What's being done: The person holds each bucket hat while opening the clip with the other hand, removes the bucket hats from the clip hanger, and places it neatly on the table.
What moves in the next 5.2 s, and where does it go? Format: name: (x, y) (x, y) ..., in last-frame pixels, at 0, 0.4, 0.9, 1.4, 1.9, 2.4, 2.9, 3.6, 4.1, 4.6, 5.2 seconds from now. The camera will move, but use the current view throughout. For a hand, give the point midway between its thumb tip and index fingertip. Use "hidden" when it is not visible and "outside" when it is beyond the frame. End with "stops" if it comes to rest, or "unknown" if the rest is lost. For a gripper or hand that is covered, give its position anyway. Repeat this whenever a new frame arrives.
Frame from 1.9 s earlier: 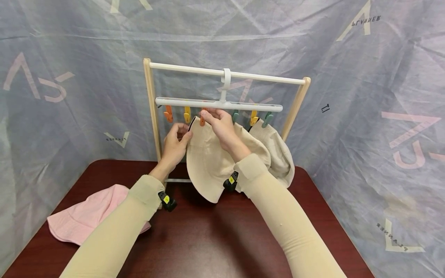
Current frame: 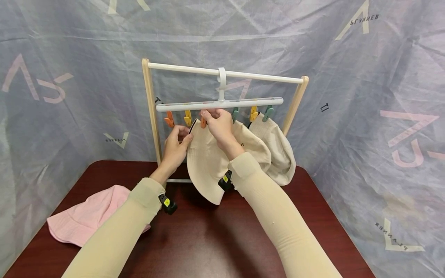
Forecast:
plain beige bucket hat with black lining: (212, 161) (212, 162) (212, 163) (212, 165) (211, 167) (211, 168) (211, 169) stops
left hand: (191, 132) (191, 134) (190, 136) (189, 137) (187, 140) (186, 142) (186, 144) (183, 146) (182, 148) (180, 149) (179, 149)

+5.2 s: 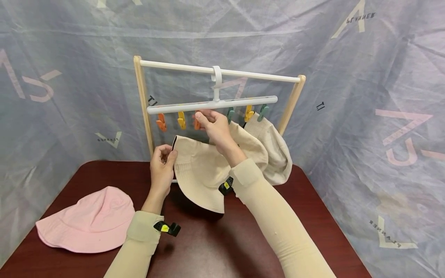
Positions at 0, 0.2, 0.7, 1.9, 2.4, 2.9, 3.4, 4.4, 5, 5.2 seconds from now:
right hand: (196, 112) (196, 112) (195, 112) (195, 109) (200, 108) (208, 115) (224, 137) (239, 164) (237, 168) (235, 170)

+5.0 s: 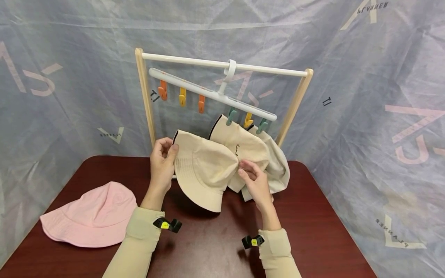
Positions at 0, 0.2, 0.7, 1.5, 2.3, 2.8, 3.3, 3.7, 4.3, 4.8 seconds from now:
plain beige bucket hat with black lining: (204, 168) (204, 167) (204, 167) (203, 167) (203, 167) (202, 166) (199, 165) (198, 166) (195, 171) (192, 176)
left hand: (175, 143) (174, 142) (174, 142) (174, 142) (173, 142) (169, 141) (164, 141) (161, 144) (155, 152) (150, 162)
right hand: (240, 165) (238, 167) (235, 171) (231, 175) (229, 177) (230, 177) (231, 174) (233, 172) (230, 172) (228, 173)

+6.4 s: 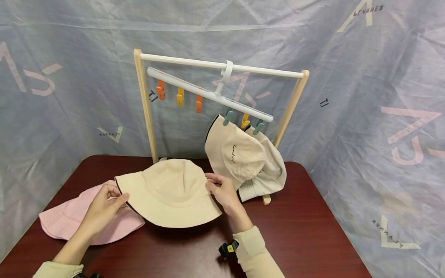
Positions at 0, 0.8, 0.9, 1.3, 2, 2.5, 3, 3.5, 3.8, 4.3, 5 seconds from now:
plain beige bucket hat with black lining: (171, 192) (168, 198) (168, 198) (166, 202) (166, 203) (166, 203) (166, 204) (173, 208) stops
left hand: (124, 195) (122, 206) (122, 208) (123, 212) (122, 214) (120, 211) (117, 204) (117, 195) (126, 187) (151, 168) (184, 143)
right hand: (205, 179) (198, 175) (197, 176) (195, 178) (194, 184) (193, 187) (196, 186) (203, 179) (208, 174) (218, 165) (235, 142)

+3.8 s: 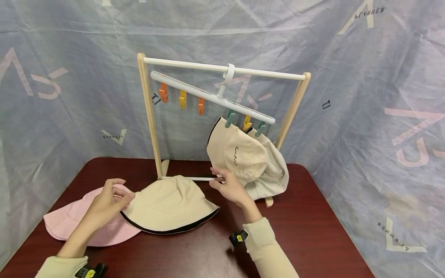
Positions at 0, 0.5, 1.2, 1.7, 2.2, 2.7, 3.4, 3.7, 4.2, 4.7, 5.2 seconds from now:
left hand: (129, 189) (154, 170) (186, 145) (203, 133) (213, 131) stops
right hand: (210, 176) (220, 167) (237, 144) (243, 133) (243, 132) (244, 132) (245, 131) (241, 130) (235, 125) (233, 122) (231, 117)

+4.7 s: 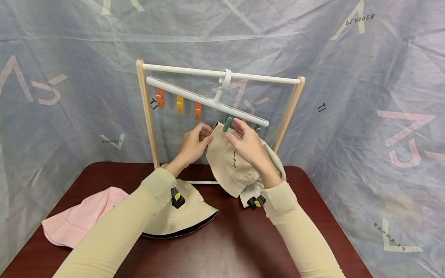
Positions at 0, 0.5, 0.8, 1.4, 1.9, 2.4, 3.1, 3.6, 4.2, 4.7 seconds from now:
right hand: (230, 125) (228, 120) (227, 118) (229, 115) stops

